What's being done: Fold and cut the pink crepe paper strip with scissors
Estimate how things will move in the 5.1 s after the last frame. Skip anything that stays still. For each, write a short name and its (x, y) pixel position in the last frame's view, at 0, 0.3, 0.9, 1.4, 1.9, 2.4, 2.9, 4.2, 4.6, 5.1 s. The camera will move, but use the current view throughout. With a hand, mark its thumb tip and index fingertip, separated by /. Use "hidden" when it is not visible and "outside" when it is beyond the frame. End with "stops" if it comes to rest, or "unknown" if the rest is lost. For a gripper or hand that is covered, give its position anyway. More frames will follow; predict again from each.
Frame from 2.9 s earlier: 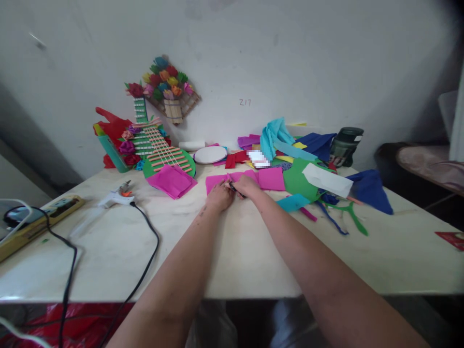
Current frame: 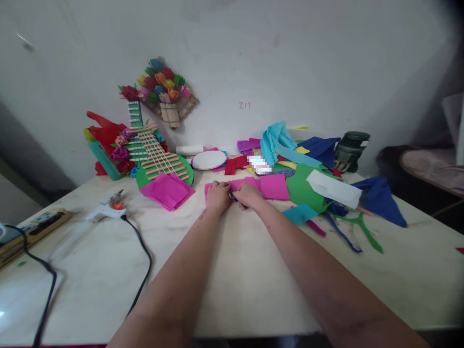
right hand: (235, 195)/(237, 202) (235, 195)/(236, 202) (234, 194)/(236, 196) (233, 195)/(235, 198) (234, 194)/(235, 199) (234, 195)/(235, 199) (235, 193)/(238, 188) (232, 193)/(240, 197) (232, 193)/(241, 196) (233, 193)/(240, 192)

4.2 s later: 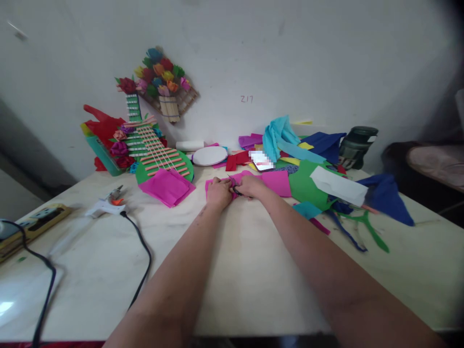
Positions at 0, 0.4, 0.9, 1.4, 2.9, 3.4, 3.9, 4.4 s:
black-handled scissors: (234, 188) (236, 188) (236, 187) (237, 187) (255, 188) (257, 181) (255, 197) (255, 200)
long pink crepe paper strip: (252, 179) (254, 179) (255, 178) (256, 179) (294, 192) stops
square piece of pink crepe paper: hidden hidden hidden hidden (225, 189) (231, 186) (224, 179) (238, 178)
left hand: (230, 189)/(234, 184) (231, 189)/(234, 184) (231, 189)/(234, 185) (231, 188)/(234, 185) (222, 189)/(213, 181) (224, 191)/(216, 189) (223, 181)/(212, 181) (238, 183)/(224, 180)
right hand: (233, 190)/(241, 194) (233, 190)/(242, 193) (234, 190)/(242, 189) (235, 190)/(242, 187) (244, 178)/(245, 186) (253, 181)/(256, 183) (256, 198)/(254, 192) (237, 182)/(244, 180)

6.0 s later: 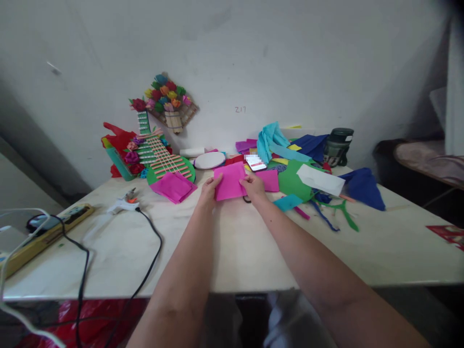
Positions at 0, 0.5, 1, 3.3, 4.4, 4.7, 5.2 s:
square piece of pink crepe paper: (230, 181) (230, 183) (229, 184) (232, 191) stops
left hand: (224, 175)/(222, 177) (221, 173)/(223, 176) (225, 181)/(225, 180) (227, 188)/(228, 186) stops

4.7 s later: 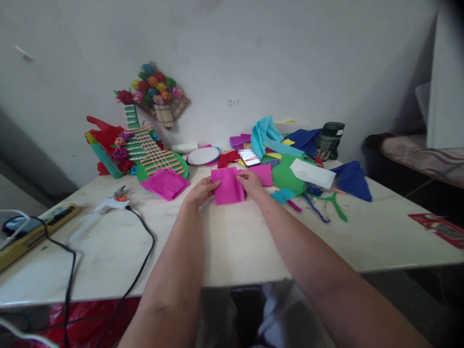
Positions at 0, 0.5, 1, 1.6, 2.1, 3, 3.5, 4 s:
right hand: (237, 176)/(237, 179) (237, 174)/(239, 175) (237, 174)/(239, 164) (236, 176)/(238, 166) (236, 177)/(238, 168) (238, 179)/(238, 172) (230, 178)/(231, 171) (230, 178)/(231, 171)

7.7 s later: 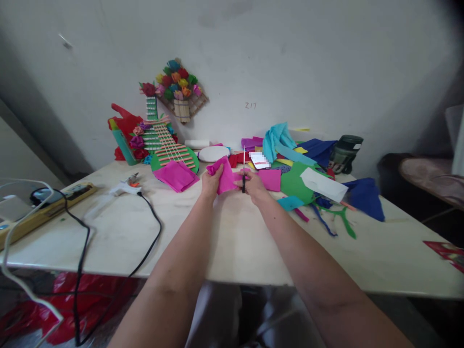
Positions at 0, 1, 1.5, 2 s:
black-handled scissors: (244, 174) (233, 184) stops
square piece of pink crepe paper: (223, 176) (214, 172) stops
left hand: (224, 165)/(222, 168) (213, 163)/(212, 164) stops
right hand: (234, 178)/(237, 174) (224, 186)/(228, 191) unknown

